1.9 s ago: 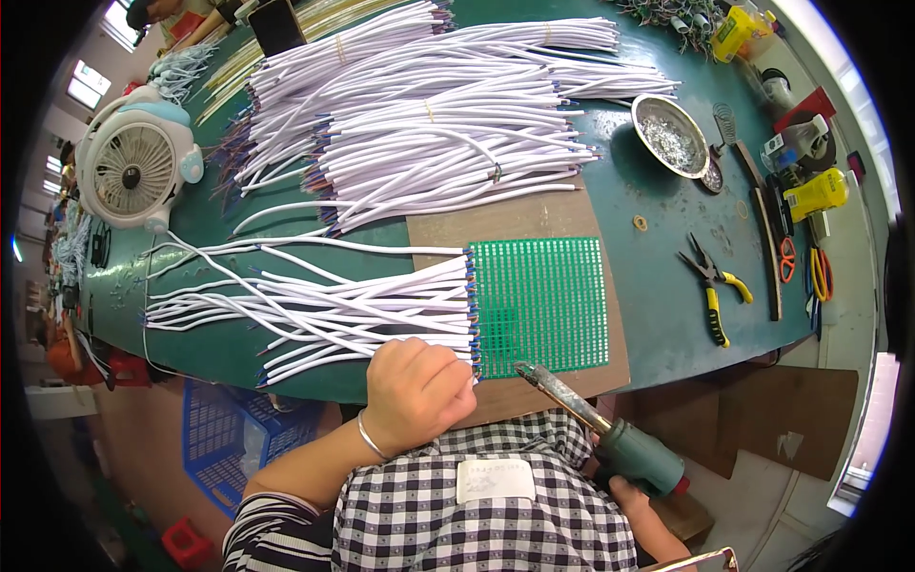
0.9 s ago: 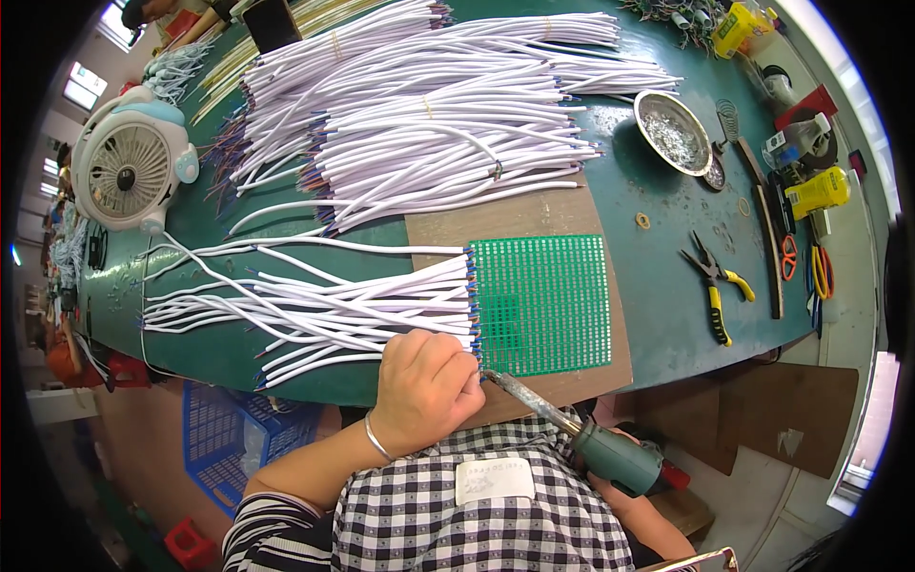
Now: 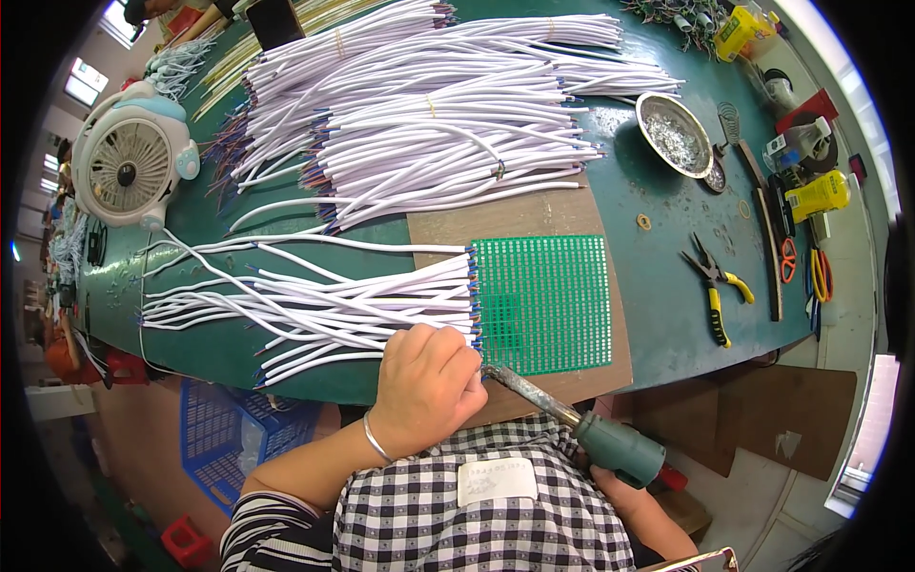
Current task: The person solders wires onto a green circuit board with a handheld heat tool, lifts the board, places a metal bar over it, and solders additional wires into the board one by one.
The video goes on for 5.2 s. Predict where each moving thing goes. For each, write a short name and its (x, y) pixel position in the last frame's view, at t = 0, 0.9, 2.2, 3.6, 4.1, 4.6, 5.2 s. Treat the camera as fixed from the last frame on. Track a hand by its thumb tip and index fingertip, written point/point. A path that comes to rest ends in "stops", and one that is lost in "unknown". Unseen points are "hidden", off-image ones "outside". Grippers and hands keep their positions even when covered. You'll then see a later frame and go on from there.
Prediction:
green soldering gun: (619, 448) (648, 440) (677, 332) (762, 427) (757, 484) (753, 447) (806, 468)
left hand: (469, 375)/(468, 368) (464, 376)/(468, 371) (487, 273)/(494, 253) unknown
right hand: (579, 468)/(581, 444) (620, 464)/(599, 428) (674, 350)/(646, 312) (757, 433)/(757, 401) (756, 484)/(762, 458) (742, 460)/(751, 418) (803, 469)/(825, 439)

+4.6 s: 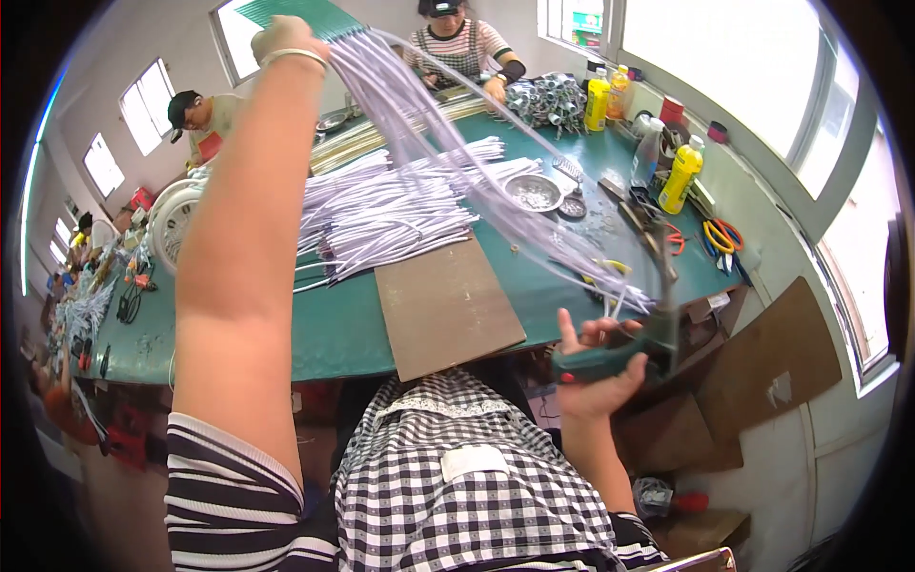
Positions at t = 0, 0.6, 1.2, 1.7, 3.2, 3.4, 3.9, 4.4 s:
green circuit board with white wires: (303, 14) (295, 45) (288, 83) hidden (333, 310) (317, 310) (339, 309) (342, 310)
green soldering gun: (655, 343) (656, 283) (559, 134) outside (628, 267) (674, 216) (679, 211) (676, 197)
left hand: (298, 19)/(295, 26) outside (271, 87)/(279, 64) outside (312, 330)/(322, 316) (303, 328)/(311, 312) (316, 323)/(322, 309) (317, 322)/(320, 309)
right hand: (649, 357)/(635, 323) (656, 287)/(642, 250) (543, 141)/(519, 94) outside (614, 277)/(593, 263) (662, 213)/(649, 207) (674, 190)/(669, 195) (664, 189)/(651, 184)

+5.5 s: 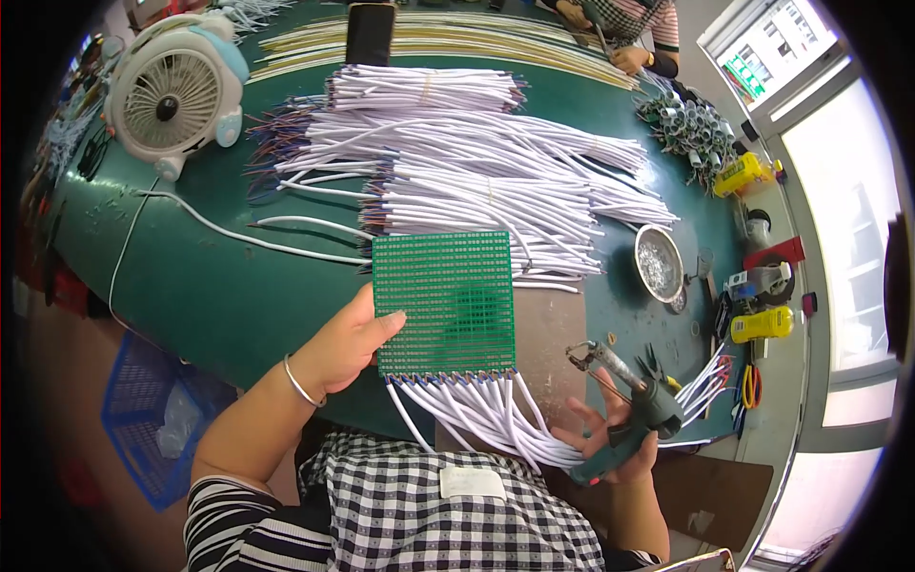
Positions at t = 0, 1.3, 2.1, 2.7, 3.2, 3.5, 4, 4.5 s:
green circuit board with white wires: (443, 303) (439, 305) (491, 320) (476, 328) stops
green soldering gun: (650, 412) (624, 471) (633, 416) (632, 417) (632, 431) (632, 429) stops
left hand: (402, 313)/(414, 277) (399, 312)/(413, 278) (446, 326)/(451, 305) (428, 352)/(437, 313) (428, 397)/(449, 341) stops
right hand: (656, 436)/(615, 377) (621, 486)/(592, 431) (633, 438)/(593, 380) (626, 440)/(595, 381) (617, 456)/(594, 407) (618, 460)/(592, 412) (618, 452)/(594, 404) (616, 453)/(592, 407)

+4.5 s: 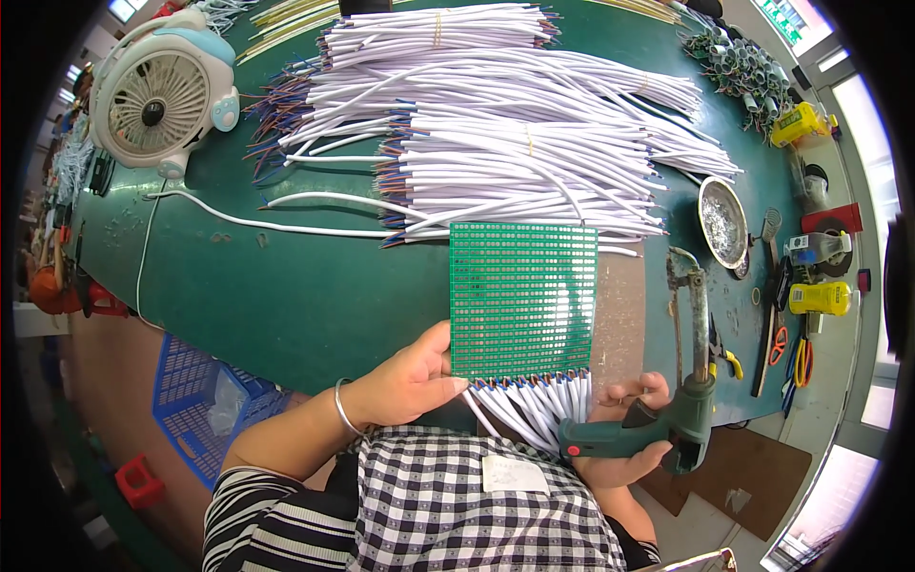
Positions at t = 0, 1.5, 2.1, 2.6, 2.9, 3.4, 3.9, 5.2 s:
green soldering gun: (689, 418) (691, 415) (688, 413) (683, 415) (680, 412) (675, 398) (744, 408) (707, 401)
left hand: (468, 383)/(494, 318) (470, 377)/(492, 319) (470, 382)/(493, 322) (469, 373)/(487, 322) (452, 359)/(449, 292) (506, 427)/(540, 410) (517, 423)/(528, 409) (520, 426)/(571, 401)
right hand: (669, 453)/(648, 395) (673, 445)/(652, 388) (670, 444)/(650, 383) (662, 447)/(641, 384) (661, 442)/(641, 379) (656, 423)/(630, 369) (741, 432)/(708, 400) (707, 423)/(670, 403)

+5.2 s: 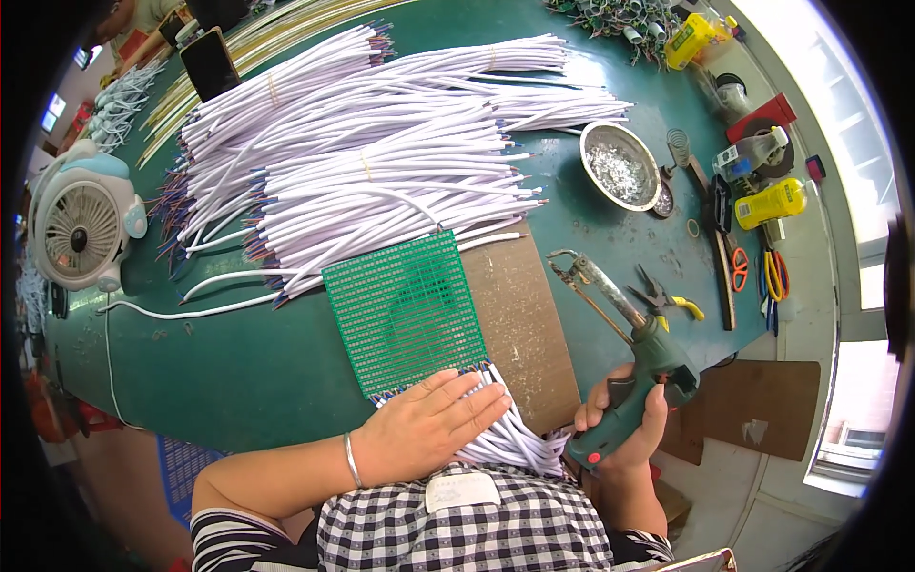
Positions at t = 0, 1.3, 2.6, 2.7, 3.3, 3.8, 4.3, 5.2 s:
green circuit board with white wires: (406, 312) (406, 309) (413, 305) (405, 304) (411, 308) (414, 325) (430, 335) (448, 337)
green soldering gun: (661, 360) (777, 296) (684, 249) stops
long metal bar: (723, 280) hidden (726, 250) (723, 249) (746, 254) (607, 272) (529, 245) (414, 315)
left hand: (460, 440)/(501, 404) (465, 456)/(490, 394) (463, 415)/(479, 363) (447, 404)/(464, 350) (435, 381)/(452, 366) (444, 396)/(459, 381) (459, 404)/(472, 388) (456, 405)/(474, 390)
right hand: (666, 385)/(616, 376) (769, 310)/(748, 290) (724, 271)/(732, 271) (721, 267)/(732, 263) (748, 286)/(754, 277) (644, 311)/(648, 283) (582, 264)/(582, 241) (468, 323)/(455, 294)

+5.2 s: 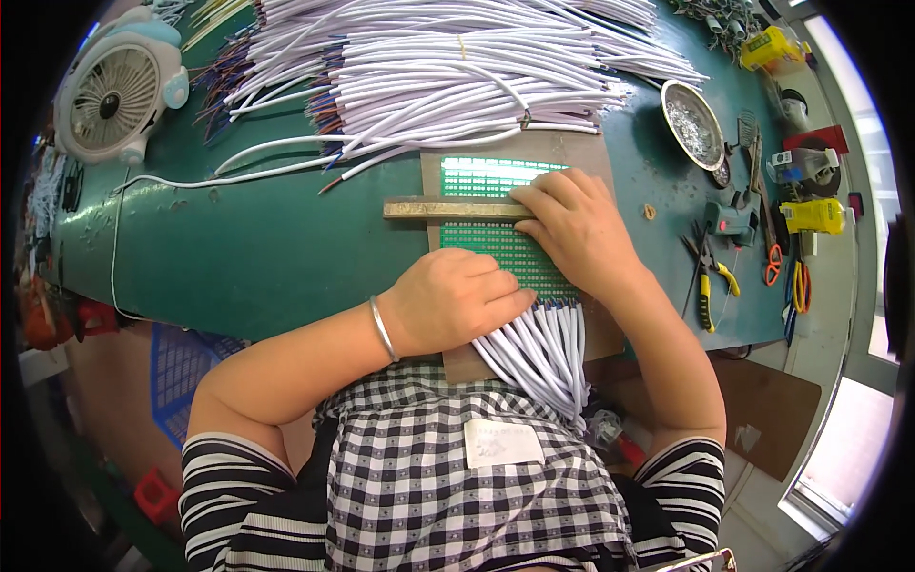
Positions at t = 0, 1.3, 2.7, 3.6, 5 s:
green soldering gun: (735, 220) (722, 225) (797, 376) (788, 357) (616, 9)
long metal bar: (472, 210) (495, 219) stops
left hand: (501, 311)/(524, 298) (514, 130)/(536, 105) (465, 28)/(470, 27) (607, 55)/(601, 52) (476, 46)/(474, 46)
right hand: (527, 229)/(521, 194) (732, 216)/(716, 223) (772, 357)/(780, 344) (755, 345)/(773, 325) (562, 13)/(580, 4)

